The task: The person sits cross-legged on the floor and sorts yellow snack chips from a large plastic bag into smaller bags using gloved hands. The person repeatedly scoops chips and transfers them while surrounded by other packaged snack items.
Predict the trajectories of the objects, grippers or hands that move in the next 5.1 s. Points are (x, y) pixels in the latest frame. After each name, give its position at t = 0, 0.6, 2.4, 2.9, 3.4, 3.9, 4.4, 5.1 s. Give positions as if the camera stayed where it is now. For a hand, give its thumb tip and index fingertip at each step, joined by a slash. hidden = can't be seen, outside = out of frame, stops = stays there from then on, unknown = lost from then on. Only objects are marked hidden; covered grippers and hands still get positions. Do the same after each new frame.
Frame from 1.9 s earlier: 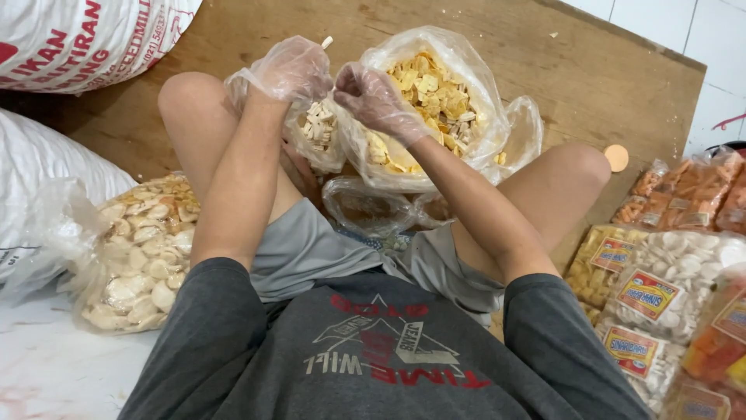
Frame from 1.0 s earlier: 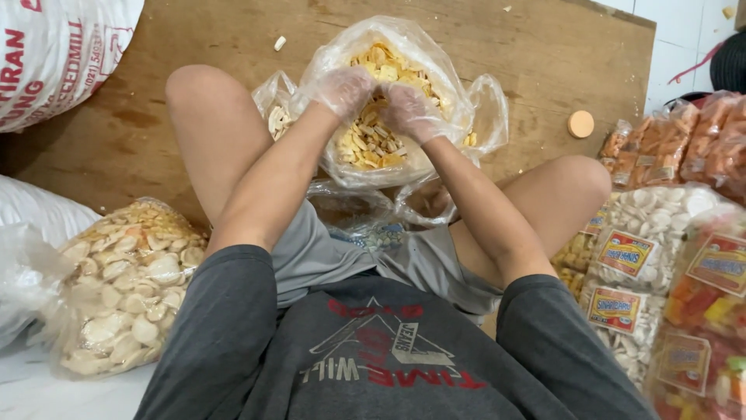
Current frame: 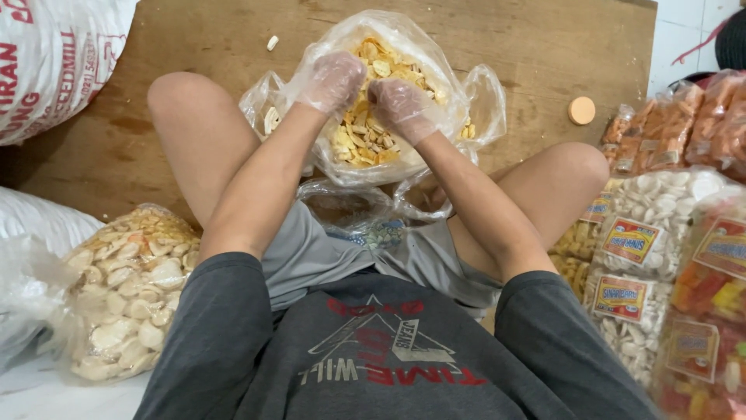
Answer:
left hand: (349, 77)/(351, 93) (358, 69)/(359, 76) (473, 71)/(483, 85) (476, 91)/(484, 94) (431, 71)/(436, 77) (355, 75)/(362, 81) (357, 89)/(353, 62) (342, 98)/(345, 76)
right hand: (378, 100)/(373, 110) (386, 85)/(385, 93) unknown

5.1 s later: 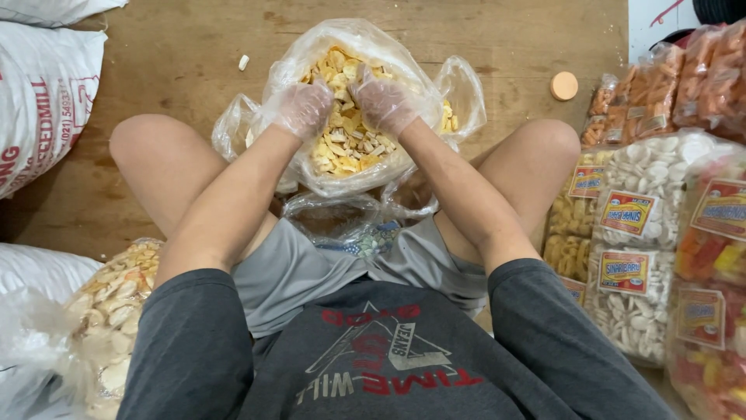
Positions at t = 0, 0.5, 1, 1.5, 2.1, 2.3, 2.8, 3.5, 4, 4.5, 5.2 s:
small bunch of yellow chips: hidden hidden hidden hidden hidden (408, 64) (484, 60) hidden hidden hidden hidden
left hand: (322, 108)/(322, 86) (322, 88)/(319, 93) (316, 88)/(324, 93) (327, 77)/(329, 86) (346, 82)/(354, 75) (384, 64)/(385, 71) (463, 48)/(459, 58) (495, 58)/(489, 71) (491, 62)/(488, 75) (465, 53)/(466, 60) (330, 80)/(326, 87)
right hand: (368, 92)/(350, 81) (370, 89)/(356, 69) (373, 93)/(353, 65) (353, 79)/(360, 93) (377, 71)/(385, 92) (420, 52)/(419, 74) (506, 54)/(504, 61) (502, 54)/(507, 71) (509, 60)/(511, 75) (480, 66)/(494, 69) (366, 90)/(365, 93)

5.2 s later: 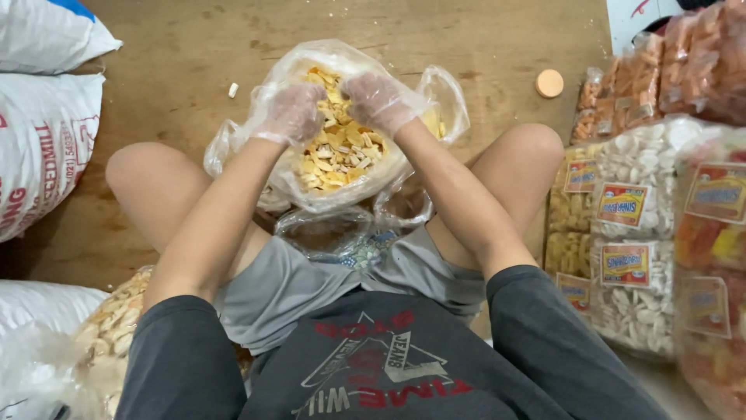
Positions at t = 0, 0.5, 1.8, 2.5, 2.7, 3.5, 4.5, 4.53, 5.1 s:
small bunch of yellow chips: hidden hidden (385, 76) (458, 62) (465, 62) (472, 66) hidden hidden hidden
left hand: (317, 98)/(314, 105) (320, 96)/(326, 112) (342, 82)/(339, 89) (446, 66)/(450, 62) (452, 67)/(458, 63) (458, 66)/(464, 61) (440, 63)/(446, 61) (439, 61)/(445, 58) (369, 59)/(365, 64)
right hand: (353, 104)/(352, 107) (337, 121)/(334, 108) (388, 74)/(387, 67) (461, 64)/(468, 54) (464, 67)/(477, 57) (485, 72)/(484, 62) (473, 68)/(483, 58) (471, 67)/(480, 59) (374, 59)/(381, 67)

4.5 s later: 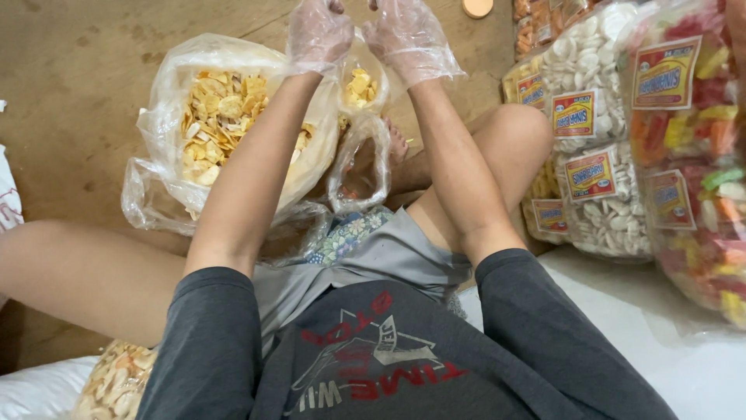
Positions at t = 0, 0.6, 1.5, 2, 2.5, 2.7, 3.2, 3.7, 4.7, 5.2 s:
left hand: (334, 24)/(339, 20) (251, 49)/(248, 57) (209, 108)/(221, 117) (220, 111)/(225, 123) (212, 111)/(218, 124) (214, 105)/(220, 111) (219, 97)/(222, 95) (276, 49)/(291, 51) (343, 38)/(350, 49) (292, 35)/(298, 28)
right hand: (369, 22)/(376, 9) (250, 50)/(264, 56) (250, 104)/(259, 106) (239, 111)/(261, 113) (243, 96)/(254, 104) (246, 98)/(257, 101) (244, 88)/(256, 83) (304, 47)/(321, 53) (362, 43)/(374, 50) (339, 48)/(349, 48)

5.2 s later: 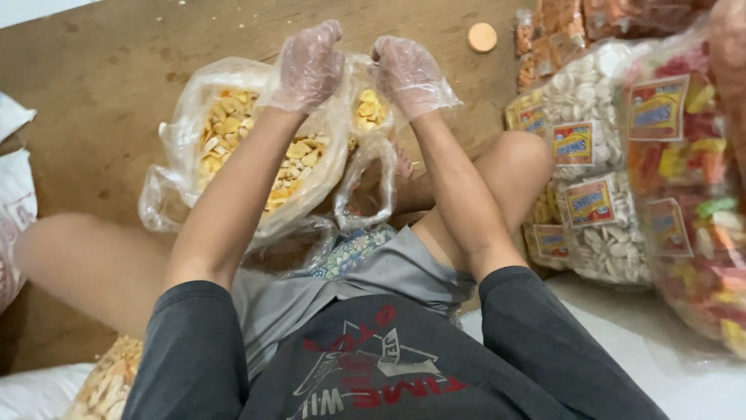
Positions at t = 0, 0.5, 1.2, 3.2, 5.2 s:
left hand: (330, 53)/(336, 47) (233, 98)/(236, 104) (253, 138)/(256, 140) (170, 140)/(171, 148) (248, 140)/(249, 144)
right hand: (369, 67)/(378, 66) (278, 100)/(284, 105) (302, 114)/(304, 115) (171, 157)/(176, 161) (262, 129)/(251, 137)

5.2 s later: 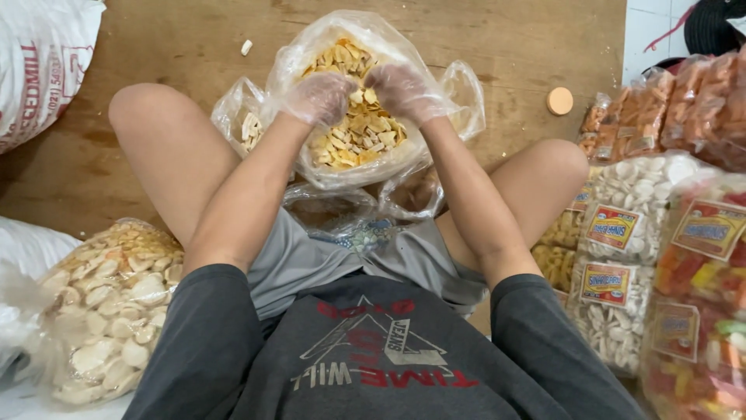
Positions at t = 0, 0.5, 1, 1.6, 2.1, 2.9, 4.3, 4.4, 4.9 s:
left hand: (355, 93)/(353, 96) (332, 113)/(346, 69) (332, 97)/(335, 74) (342, 97)/(349, 101) (347, 92)/(349, 98) (343, 90)/(337, 89) (329, 59)/(328, 66) (313, 59)/(310, 68) (225, 60)/(227, 71)
right hand: (379, 88)/(362, 91) (385, 91)/(389, 99) (378, 106)/(367, 91) (366, 91)/(369, 92) (363, 89)/(360, 86) (358, 77)/(352, 56) (337, 67)/(336, 60) (323, 65)/(324, 53) (249, 62)/(246, 60)

